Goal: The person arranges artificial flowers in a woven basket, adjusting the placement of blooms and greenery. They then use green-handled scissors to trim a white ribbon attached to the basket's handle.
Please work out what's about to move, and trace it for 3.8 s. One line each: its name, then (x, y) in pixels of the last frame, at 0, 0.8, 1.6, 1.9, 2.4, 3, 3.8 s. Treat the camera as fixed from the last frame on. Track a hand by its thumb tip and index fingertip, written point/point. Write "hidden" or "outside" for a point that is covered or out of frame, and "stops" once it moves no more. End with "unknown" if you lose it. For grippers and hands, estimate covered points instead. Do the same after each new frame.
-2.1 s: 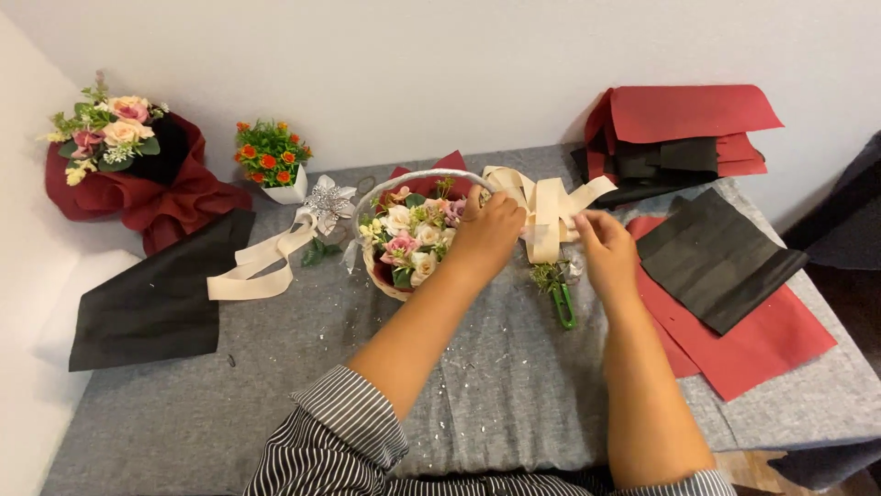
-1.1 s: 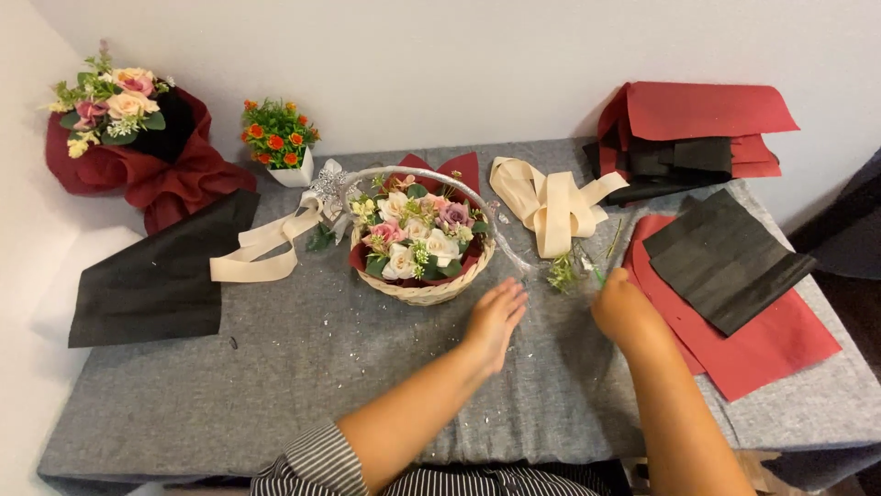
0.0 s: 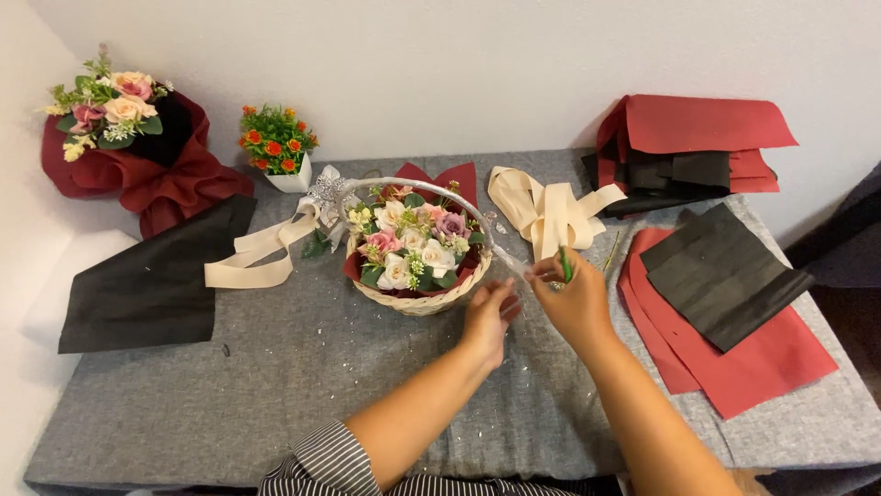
green-handled scissors: (564, 262) (549, 241) (542, 232) (538, 267) (528, 268) (529, 273) (530, 275)
left hand: (511, 277)/(502, 284) (510, 251)/(510, 259) (508, 262)/(501, 260) (507, 264)/(509, 269) (505, 263)/(508, 273) (508, 268)/(510, 278) (510, 275)/(506, 279)
right hand: (532, 280)/(555, 279) (522, 271)/(545, 261) (555, 227)/(564, 261) (553, 263)/(554, 285) (539, 268)/(540, 288) (538, 275)/(544, 290) (537, 276)/(541, 291)

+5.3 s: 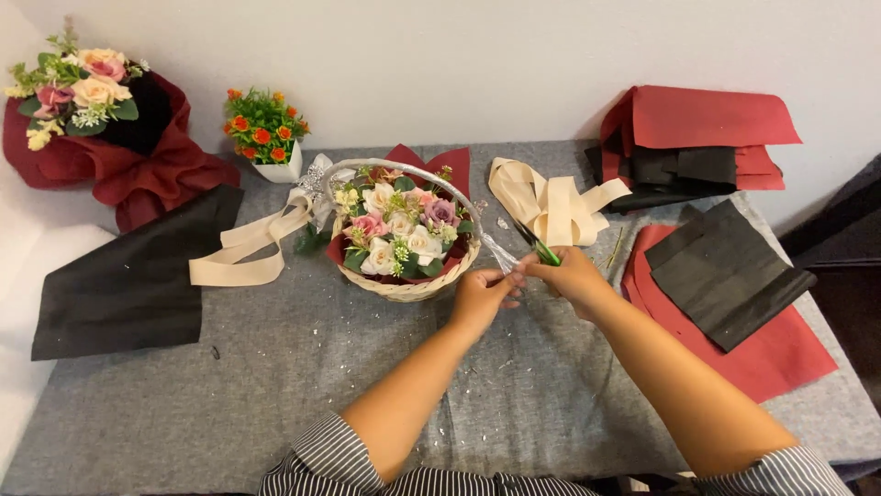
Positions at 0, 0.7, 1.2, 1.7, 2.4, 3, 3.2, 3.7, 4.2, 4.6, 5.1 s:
green-handled scissors: (538, 245) (546, 238) (569, 264) (521, 317) (517, 303) stops
left hand: (524, 272)/(522, 278) (516, 261)/(513, 262) (510, 254)/(511, 256) (514, 256)/(511, 257) (517, 256)/(511, 260) stops
right hand: (518, 268)/(520, 270) (531, 256)/(534, 260) (578, 260)/(556, 276) (526, 317)/(511, 340) (524, 297)/(506, 316) (521, 296)/(507, 311) (521, 295)/(508, 309) (519, 293)/(508, 311) (518, 293)/(509, 311) (519, 295)/(509, 311) (517, 301)/(508, 316)

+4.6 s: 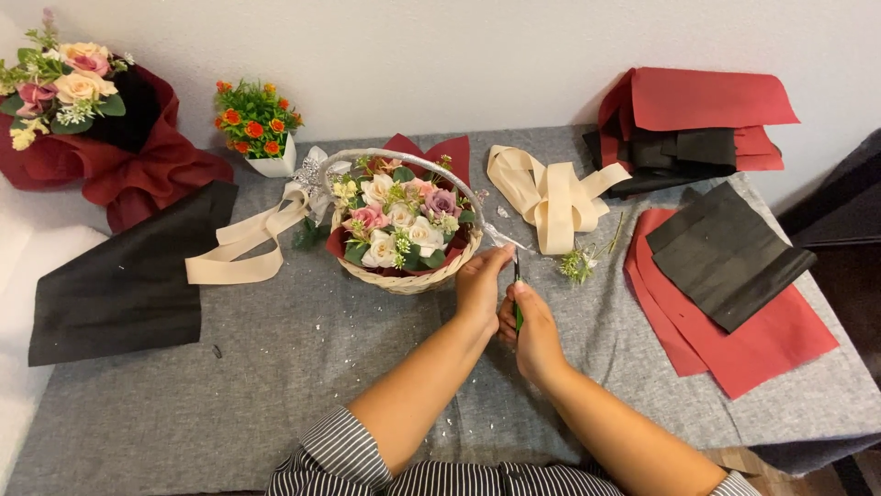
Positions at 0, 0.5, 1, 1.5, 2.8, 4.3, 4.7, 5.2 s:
green-handled scissors: (518, 287) (517, 293) (559, 262) (547, 258) (546, 239) (535, 264) stops
right hand: (520, 284)/(510, 300) (518, 290)/(509, 305) (521, 265)/(524, 255) (513, 264)/(516, 271) (523, 258)/(525, 255) (544, 270)/(529, 269) stops

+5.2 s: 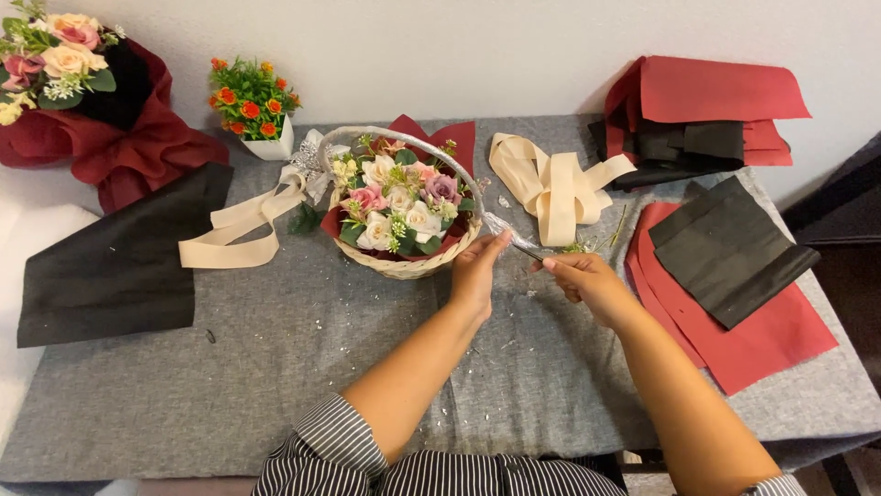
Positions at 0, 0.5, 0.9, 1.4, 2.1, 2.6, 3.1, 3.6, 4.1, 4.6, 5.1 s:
green-handled scissors: (537, 258) (568, 246) (546, 232) (552, 225) (545, 254) (556, 258) (563, 241) (548, 230) (564, 208) (549, 236) (563, 228)
right hand: (545, 263)/(532, 261) (570, 247)/(571, 273) (527, 245)/(531, 246) (561, 222)/(544, 235) (555, 251)/(555, 275) (568, 258)/(573, 282) (573, 239)/(572, 259) (534, 247)/(534, 243) (558, 216)/(548, 225) (527, 243)/(532, 241) (572, 222)/(557, 229)

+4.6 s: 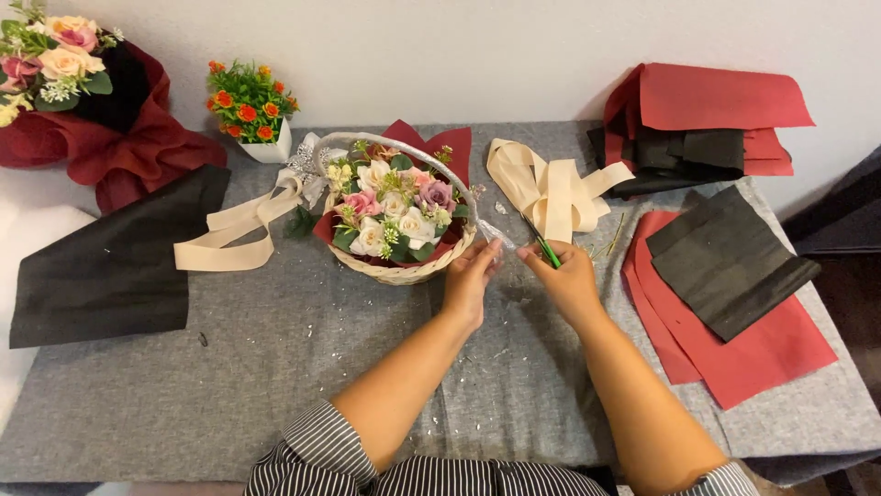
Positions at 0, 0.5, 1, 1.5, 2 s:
green-handled scissors: (544, 245) (557, 237) (530, 271) (527, 263) (528, 263)
right hand: (521, 252)/(527, 250) (566, 232)/(551, 238) (539, 270)/(530, 291) (537, 263)/(523, 274) (537, 265)/(525, 283)

